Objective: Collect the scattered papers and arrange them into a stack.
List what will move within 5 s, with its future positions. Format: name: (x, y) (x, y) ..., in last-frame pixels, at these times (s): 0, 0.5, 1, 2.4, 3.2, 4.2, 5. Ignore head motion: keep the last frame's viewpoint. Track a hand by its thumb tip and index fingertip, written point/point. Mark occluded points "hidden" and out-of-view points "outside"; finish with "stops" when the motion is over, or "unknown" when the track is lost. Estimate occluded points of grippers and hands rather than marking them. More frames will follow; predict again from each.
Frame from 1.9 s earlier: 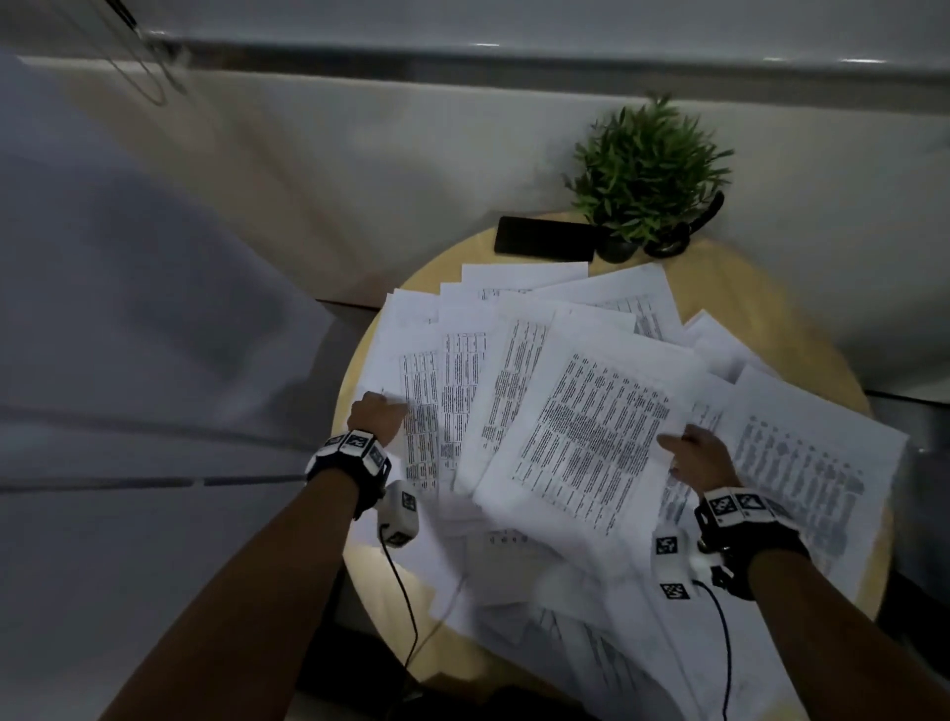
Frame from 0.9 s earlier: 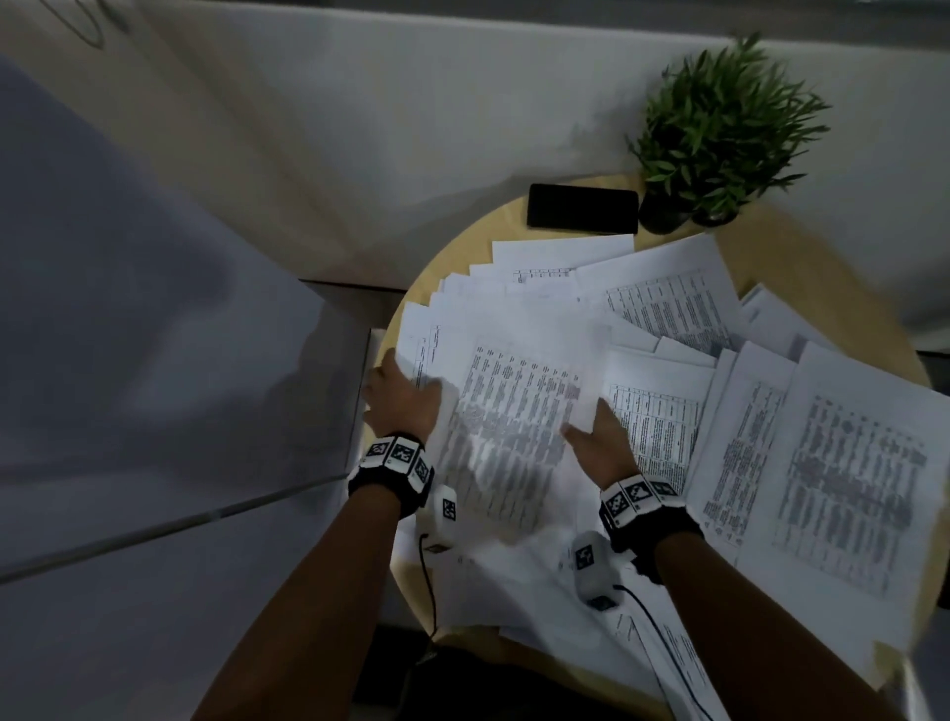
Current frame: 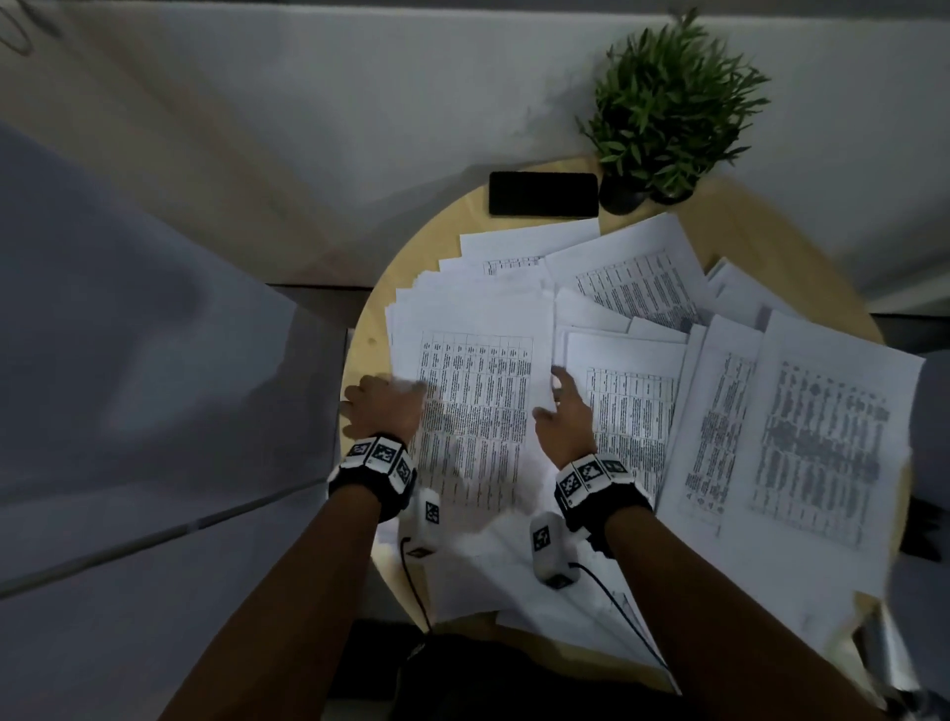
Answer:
stack of printed papers: (472, 416) (486, 417) (498, 421) (486, 419) (490, 424) (489, 424) (509, 407)
printed paper sheets: (824, 453) (824, 453) (824, 453) (746, 436) (684, 417) (760, 334) hidden
left hand: (423, 383)/(380, 390) (449, 386)/(402, 376) (447, 397)/(431, 388) (467, 401)/(411, 387) (450, 409)/(435, 404) (458, 406)/(431, 397) (456, 407)/(440, 393)
right hand: (545, 416)/(555, 374) (561, 431)/(563, 400) (558, 430)/(570, 399) (769, 468)/(835, 477) (737, 394)/(766, 377) (843, 364)/(855, 365) (576, 412)/(611, 393)

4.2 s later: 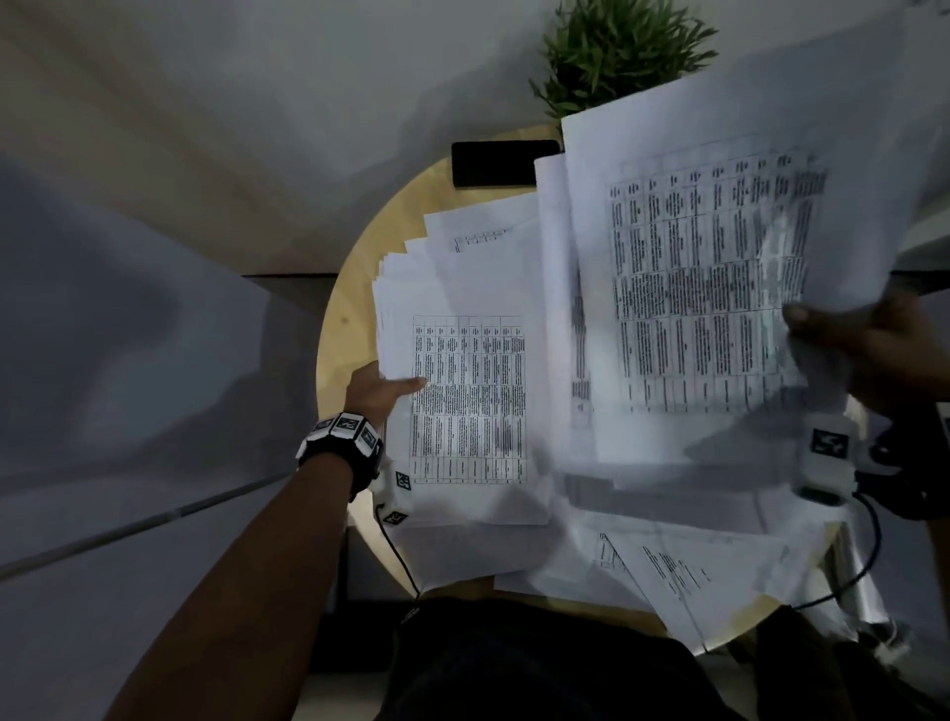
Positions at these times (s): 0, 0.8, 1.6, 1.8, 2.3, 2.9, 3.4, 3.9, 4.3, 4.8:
stack of printed papers: (466, 394) (485, 376) (462, 384) (466, 386) (448, 399) (461, 405) (474, 405) (451, 410) (450, 404) (461, 406)
printed paper sheets: hidden (652, 374) (640, 399) (650, 360) (518, 361) hidden hidden hidden hidden hidden
printed paper sheets: hidden hidden hidden hidden hidden (598, 389) (573, 366) (611, 282) (482, 373) hidden
left hand: (434, 377)/(408, 372) (431, 379)/(416, 367) (430, 389)/(419, 379) (430, 387)/(416, 381) (418, 346)/(411, 361) (438, 370)/(390, 374) (455, 380)/(426, 378) (431, 376)/(397, 378) (395, 346)/(406, 358) (432, 384)/(414, 384)
right hand: (789, 305)/(799, 304) (549, 376)/(584, 357) (666, 403)/(697, 396) (675, 371)/(691, 350) (570, 361)/(600, 321) (602, 366)/(638, 372) (556, 376)/(589, 352) (650, 303)/(664, 250) (511, 369)/(535, 322) (673, 372)/(678, 367)

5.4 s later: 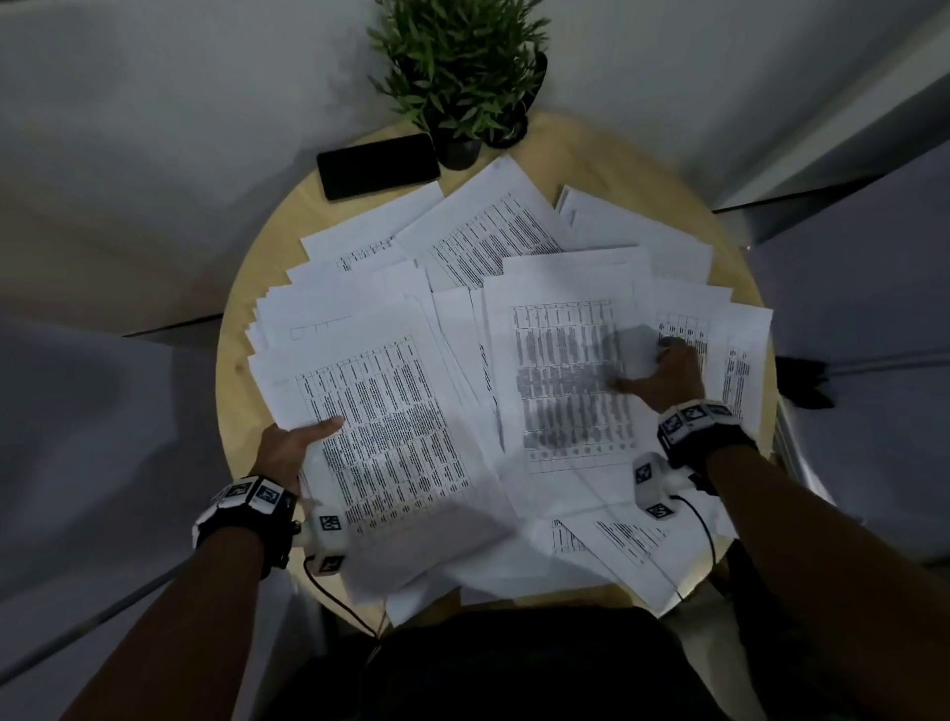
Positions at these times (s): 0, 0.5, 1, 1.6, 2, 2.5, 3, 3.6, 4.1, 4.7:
stack of printed papers: (386, 428) (386, 428) (380, 434) (374, 432) (377, 435) (370, 438) (364, 435) (372, 431) (373, 435) (380, 428)
printed paper sheets: (572, 379) (540, 379) (520, 299) hidden hidden hidden hidden hidden hidden hidden
printed paper sheets: hidden hidden hidden (561, 386) (555, 386) (465, 341) hidden hidden hidden hidden
printed paper sheets: (487, 230) (487, 230) (487, 230) (487, 230) (487, 230) (487, 230) (487, 230) (468, 279) (503, 261) hidden
left hand: (345, 417)/(330, 417) (345, 416)/(330, 418) (342, 415)/(322, 414) (347, 405)/(318, 426) (349, 406)/(318, 423) (347, 405)/(311, 424) (328, 391)/(309, 418) (345, 408)/(336, 418) (342, 407)/(327, 421) (352, 410)/(328, 418)
right hand: (598, 378)/(659, 350) (586, 373)/(626, 349) (583, 299)/(587, 262) (403, 415)/(436, 372) (579, 380)/(626, 368) (510, 356)/(518, 330) (410, 415)/(430, 394) (539, 304)/(568, 281) (591, 302)/(607, 262) (525, 403)/(530, 388)

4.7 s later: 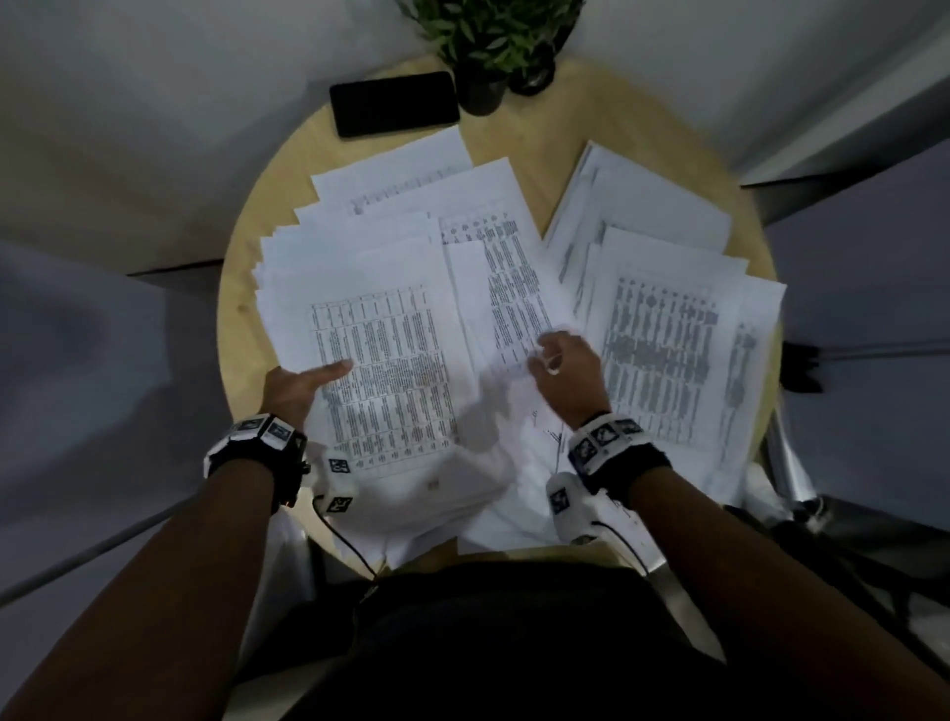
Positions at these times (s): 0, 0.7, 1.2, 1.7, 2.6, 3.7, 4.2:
stack of printed papers: (383, 379) (427, 368) (429, 375) (428, 377) (438, 374) (421, 399) (443, 374)
printed paper sheets: (661, 357) (644, 328) (686, 285) (664, 310) hidden hidden hidden
left hand: (357, 358)/(330, 367) (403, 346)/(376, 339) (406, 347)/(360, 350) (415, 346)/(379, 345) (409, 343)/(393, 345) (379, 307)/(381, 319) (401, 355)/(389, 349)
right hand: (532, 361)/(538, 346) (653, 353)/(690, 335) (736, 286)/(764, 261) (726, 309)/(737, 285) (541, 312)/(568, 304) (565, 304)/(595, 271) (549, 330)/(563, 323)

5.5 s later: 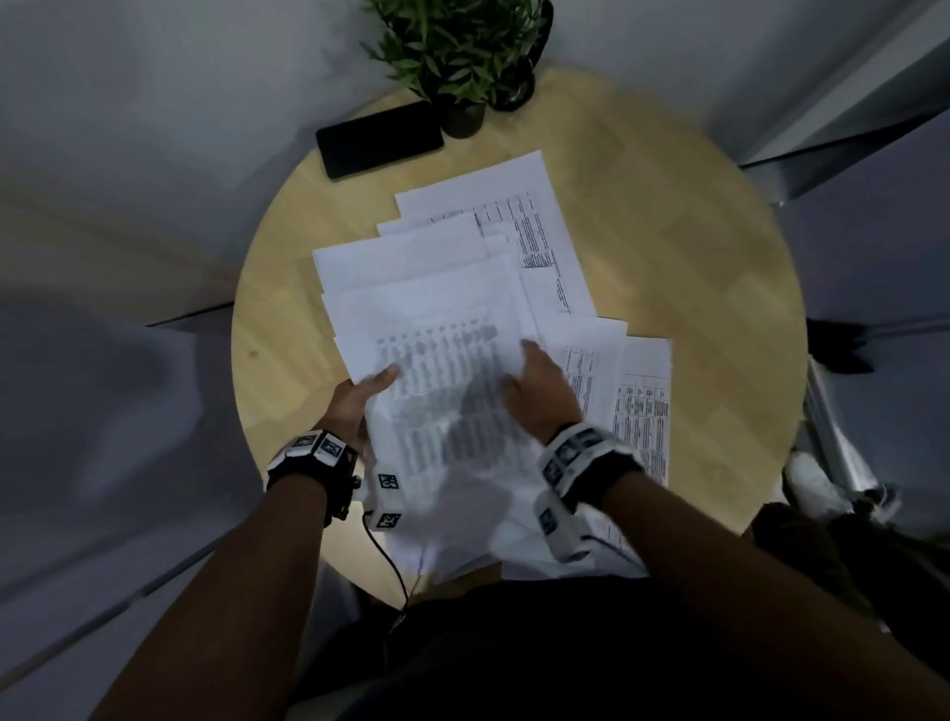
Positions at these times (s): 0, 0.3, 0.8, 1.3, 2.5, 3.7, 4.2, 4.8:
stack of printed papers: (445, 398) (445, 403) (446, 403) (446, 410) (461, 392) (450, 392) (437, 389) (449, 419)
left hand: (405, 359)/(398, 372) (418, 374)/(392, 376) (419, 378)/(390, 378) (417, 382)/(394, 381) (355, 340)/(367, 366) (413, 376)/(371, 381) (406, 373)/(353, 387) (391, 358)/(383, 377)
right hand: (501, 374)/(518, 349) (638, 385)/(679, 393) (583, 420)/(668, 428) (606, 431)/(667, 402) (525, 335)/(562, 285) (564, 321)/(583, 322) (695, 209)/(711, 190) (543, 278)/(562, 281)

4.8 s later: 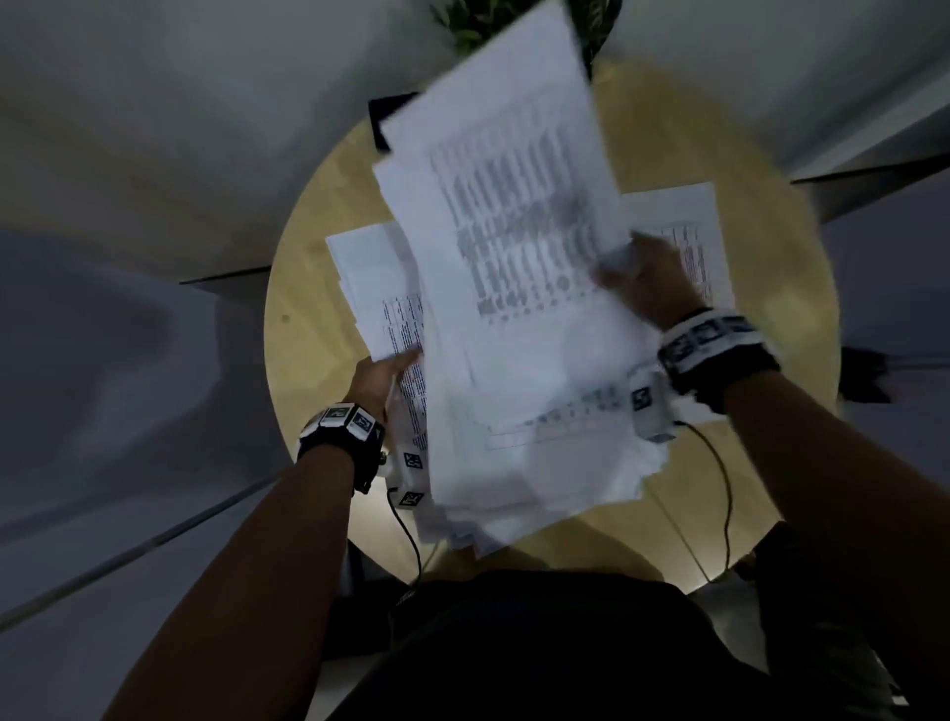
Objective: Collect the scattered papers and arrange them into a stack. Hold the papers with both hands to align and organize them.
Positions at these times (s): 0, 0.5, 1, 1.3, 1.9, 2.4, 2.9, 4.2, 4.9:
stack of printed papers: (475, 401) (468, 356) (470, 359) (469, 356) (484, 358) (494, 316) (678, 158) (650, 307) (692, 293)
single printed sheet: (680, 260) (680, 260) (654, 325) (721, 208) hidden hidden hidden hidden hidden
left hand: (426, 334)/(411, 354) (441, 349)/(393, 360) (444, 364)/(423, 375) (441, 373)/(409, 378) (428, 333)/(415, 348) (450, 355)/(417, 343) (538, 310)/(487, 308) (599, 350)/(546, 310) (603, 303)/(557, 268)
right hand: (587, 269)/(605, 274) (573, 319)/(594, 290) (692, 345)/(720, 353) (725, 239)/(717, 240) (554, 344)/(596, 329) (552, 341)/(597, 295) (697, 304)/(727, 233) (723, 353)/(744, 293) (778, 319)/(785, 252)

